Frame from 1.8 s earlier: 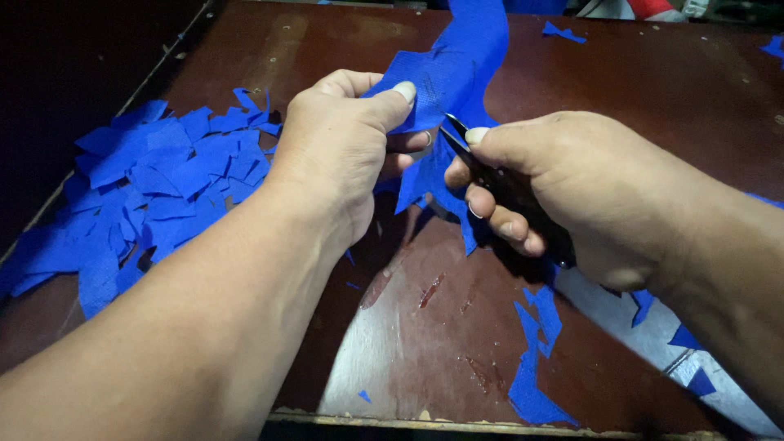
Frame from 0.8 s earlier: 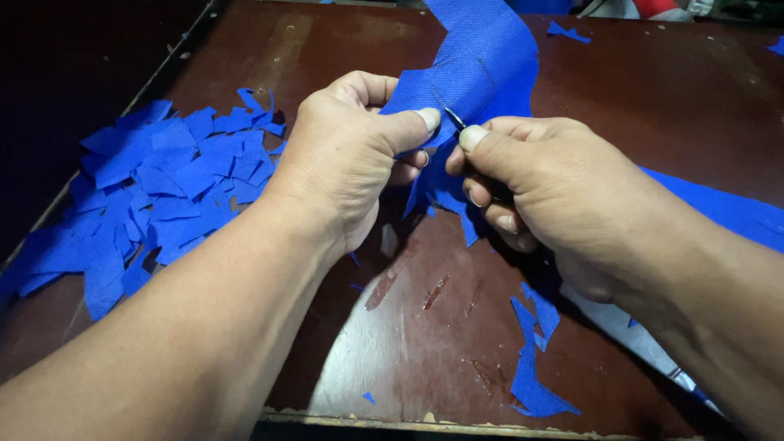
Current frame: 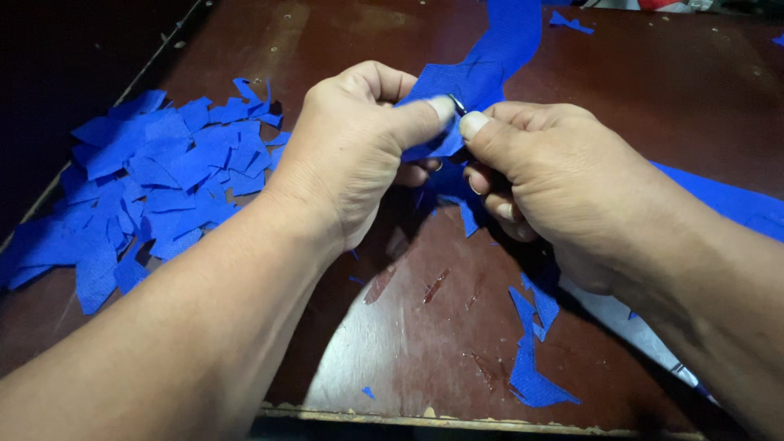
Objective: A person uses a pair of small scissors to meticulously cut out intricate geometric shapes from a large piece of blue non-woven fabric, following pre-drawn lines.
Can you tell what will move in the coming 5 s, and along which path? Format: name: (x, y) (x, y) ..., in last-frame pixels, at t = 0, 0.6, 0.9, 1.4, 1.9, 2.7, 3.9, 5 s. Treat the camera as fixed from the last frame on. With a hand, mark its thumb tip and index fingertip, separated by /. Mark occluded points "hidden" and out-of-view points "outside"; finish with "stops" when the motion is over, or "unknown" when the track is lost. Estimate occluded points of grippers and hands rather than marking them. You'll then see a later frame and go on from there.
small black scissors: (472, 141) (461, 107) (463, 100) (516, 103) (525, 157) (501, 157) (519, 160) (544, 151)
large blue fabric sheet: (480, 76) (476, 87) (709, 183) stops
small blue fabric cutout: hidden hidden (444, 128) (455, 140) (441, 96) (448, 94) (449, 104) (453, 90)
left hand: (451, 101)/(427, 102) (450, 103)/(430, 118) (452, 110)/(435, 119) (453, 151)/(455, 107) (436, 98)/(426, 106) (445, 99)/(428, 110) (449, 122)/(437, 114) (445, 99)/(432, 108)
right hand: (460, 116)/(467, 158) (455, 107)/(452, 152) (457, 105)/(468, 148) (469, 119)/(485, 114) (511, 95)/(471, 122) (482, 114)/(472, 145) (497, 108)/(490, 128) (568, 51)/(497, 109)

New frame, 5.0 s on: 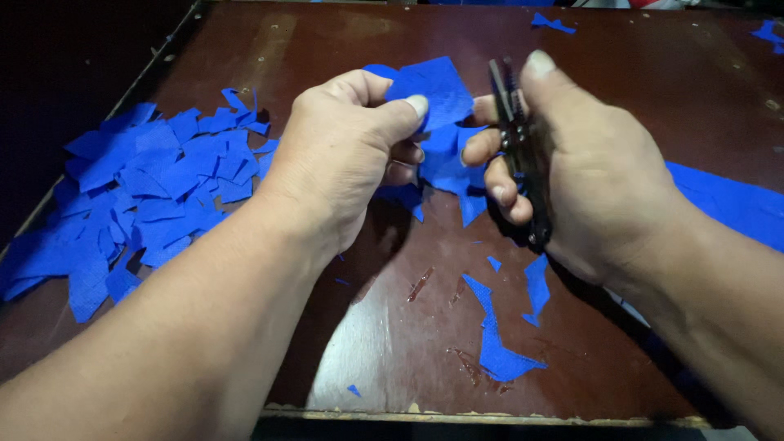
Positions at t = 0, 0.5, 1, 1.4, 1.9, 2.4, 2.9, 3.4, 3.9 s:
small black scissors: (522, 149) (488, 170) (484, 168) (483, 167) (482, 167) (453, 114) (485, 172) (475, 171) (473, 173)
small blue fabric cutout: (431, 93) (410, 74) (423, 83) (428, 87) (432, 89) (426, 91) (427, 93) (432, 101) (432, 101)
left hand: (424, 102)/(411, 111) (405, 83)/(394, 90) (418, 90)/(402, 100) (423, 94)/(409, 105) (431, 99)/(414, 108) (419, 107)/(411, 104) (415, 93)/(407, 103) (425, 103)/(411, 108) (423, 107)/(413, 106)
right hand: (538, 52)/(476, 110) (470, 117)/(442, 158) (458, 118)/(444, 155) (461, 118)/(445, 154) (461, 120)/(447, 153) (457, 124)/(449, 155) (456, 126)/(437, 172) (453, 127)/(442, 168) (449, 132)/(442, 174)

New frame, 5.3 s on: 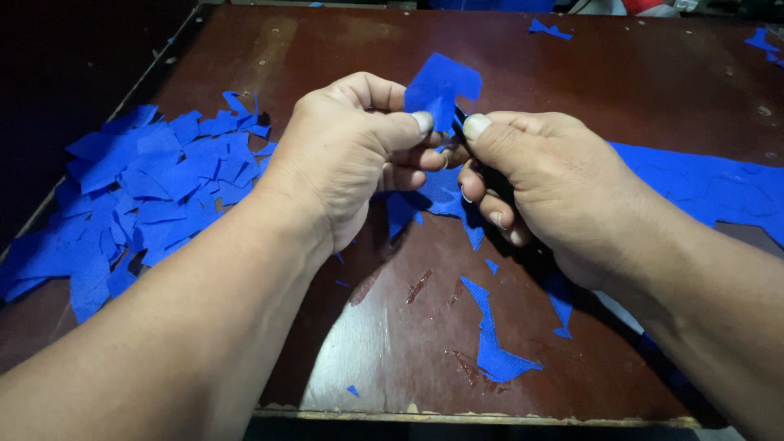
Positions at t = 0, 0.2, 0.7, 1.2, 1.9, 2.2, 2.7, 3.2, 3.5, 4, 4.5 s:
small blue fabric cutout: (439, 88) (439, 86) (438, 89) (443, 93) (449, 93) (452, 91) (445, 87) (432, 94) (435, 97) (428, 110) (428, 114)
left hand: (437, 118)/(415, 110) (431, 107)/(404, 109) (437, 118)/(427, 109) (440, 113)/(425, 121) (451, 114)/(444, 133) (448, 118)/(446, 133) (443, 109)/(425, 121) (432, 112)/(417, 116) (437, 109)/(414, 114) (418, 124)/(420, 117) (418, 119)/(432, 108)
right hand: (465, 120)/(452, 165) (475, 109)/(450, 151) (470, 111)/(432, 159) (465, 118)/(444, 155) (459, 114)/(460, 153) (460, 117)/(465, 159) (471, 116)/(453, 149) (472, 128)/(447, 162) (471, 123)/(445, 162) (471, 124)/(444, 162) (467, 125)/(441, 169)

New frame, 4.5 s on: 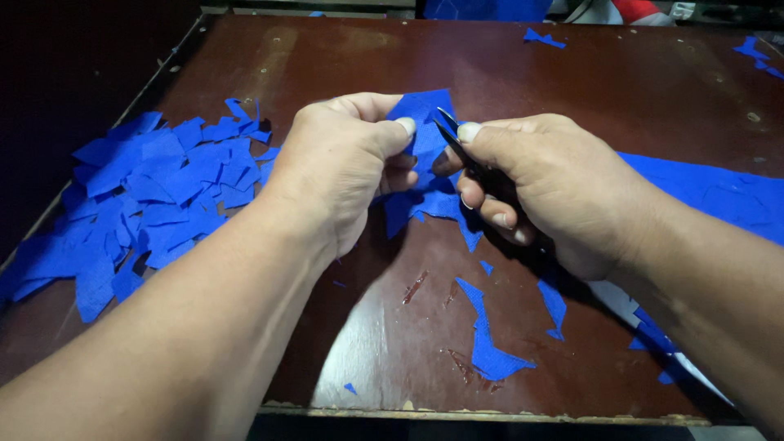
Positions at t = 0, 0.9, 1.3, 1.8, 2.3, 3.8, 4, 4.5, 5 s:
small black scissors: (488, 176) (482, 178) (479, 175) (477, 174) (498, 164) (501, 175) (503, 179) (559, 150) (511, 154)
large blue fabric sheet: (668, 184) (668, 184) (668, 184) (668, 184) (668, 184) (668, 184) (635, 167) (517, 103) (474, 123)
small blue fabric cutout: (424, 120) (440, 128) (441, 129) (441, 131) (415, 116) hidden hidden hidden hidden
left hand: (414, 124)/(427, 114) (432, 116)/(419, 135) (436, 118)/(421, 135) (441, 119)/(428, 137) (413, 109)/(408, 114) (362, 112)/(373, 86) (394, 130)/(394, 98) (404, 87)/(385, 77) (415, 153)/(405, 122)
right hand: (461, 130)/(437, 173) (455, 128)/(468, 182) (457, 127)/(468, 170) (455, 124)/(465, 172) (480, 110)/(460, 144) (480, 118)/(452, 148) (483, 116)/(454, 156) (560, 70)/(516, 104) (493, 96)/(490, 129)

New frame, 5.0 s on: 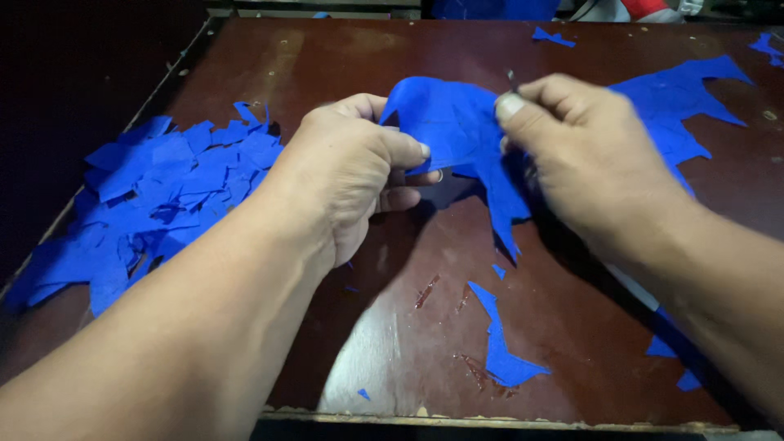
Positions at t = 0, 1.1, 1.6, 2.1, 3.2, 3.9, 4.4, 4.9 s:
small black scissors: (524, 153) (553, 176) (509, 227) (485, 206) (541, 159) (512, 223) (488, 217) (489, 198)
large blue fabric sheet: (490, 123) (565, 96) (531, 113) (510, 111) (515, 111) (491, 106) (476, 99) (466, 99)
left hand: (427, 154)/(417, 122) (423, 136)/(414, 122) (423, 137)/(411, 126) (435, 135)/(418, 143) (407, 167)/(415, 148) (425, 137)/(408, 119) (422, 138)/(408, 121) (415, 145)/(394, 131)
right hand: (506, 95)/(502, 128) (540, 119)/(500, 134) (477, 167)/(447, 212) (460, 146)/(451, 199) (534, 102)/(511, 127) (490, 162)/(453, 211) (456, 151)/(435, 183) (473, 129)/(455, 161)

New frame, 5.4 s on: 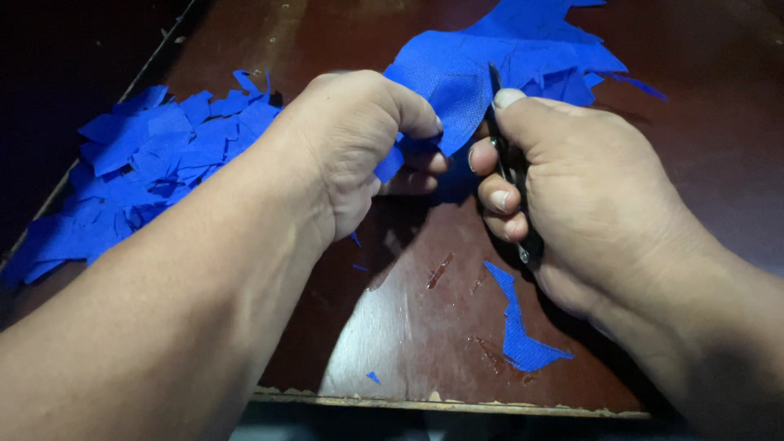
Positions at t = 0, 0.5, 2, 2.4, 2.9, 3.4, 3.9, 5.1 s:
small black scissors: (510, 165) (512, 160) (524, 173) (512, 184) (509, 192) (511, 182) (521, 172) (511, 167)
left hand: (440, 132)/(426, 118) (446, 131)/(427, 113) (431, 97)/(412, 89) (428, 104)/(399, 90) (426, 105)/(396, 98) (434, 114)/(418, 91) (443, 128)/(436, 95) (434, 125)/(429, 101)
right hand: (503, 98)/(491, 132) (499, 105)/(494, 143) (498, 117)/(469, 168) (481, 119)/(454, 172) (467, 136)/(441, 176) (489, 113)/(460, 155) (508, 111)/(486, 147) (485, 122)/(491, 160)

